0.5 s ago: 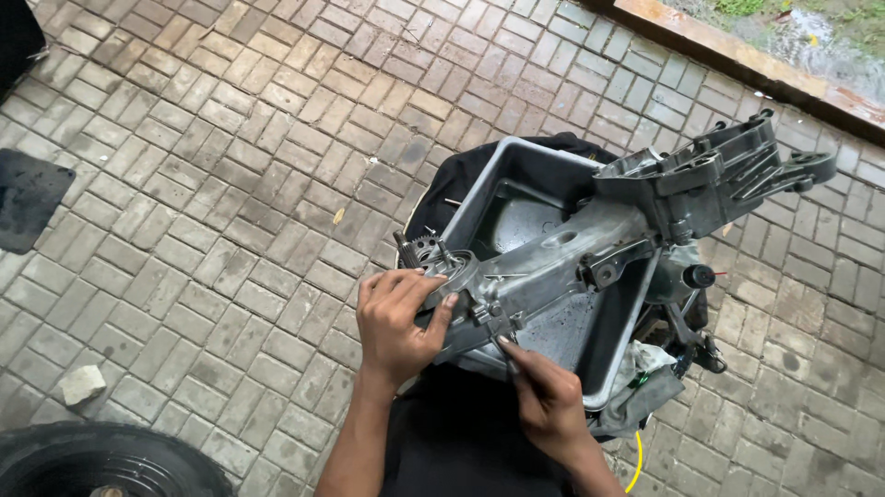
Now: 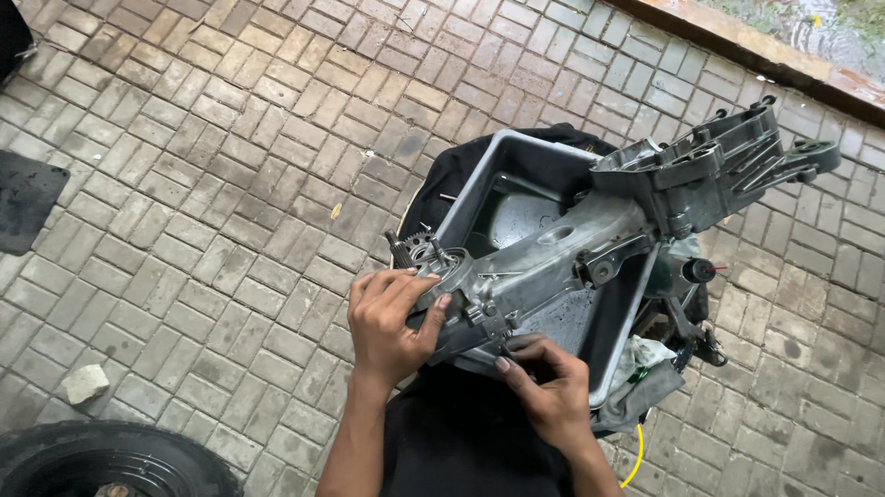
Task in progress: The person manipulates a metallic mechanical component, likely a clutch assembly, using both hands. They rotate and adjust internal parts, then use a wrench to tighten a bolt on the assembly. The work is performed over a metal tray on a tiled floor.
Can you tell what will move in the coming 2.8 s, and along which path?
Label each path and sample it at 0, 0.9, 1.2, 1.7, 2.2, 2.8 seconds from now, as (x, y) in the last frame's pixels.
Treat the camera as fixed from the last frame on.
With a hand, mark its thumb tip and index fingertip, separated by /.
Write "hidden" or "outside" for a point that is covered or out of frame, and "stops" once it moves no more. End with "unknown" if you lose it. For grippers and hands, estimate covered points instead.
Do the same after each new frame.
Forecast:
small dark metal hand tool: (517, 355) (520, 337) (507, 336) stops
right hand: (500, 361)/(511, 368) (523, 347)/(521, 340) (503, 339)/(502, 323) (498, 345)/(497, 332) (495, 335)/(489, 323) (493, 335)/(489, 326)

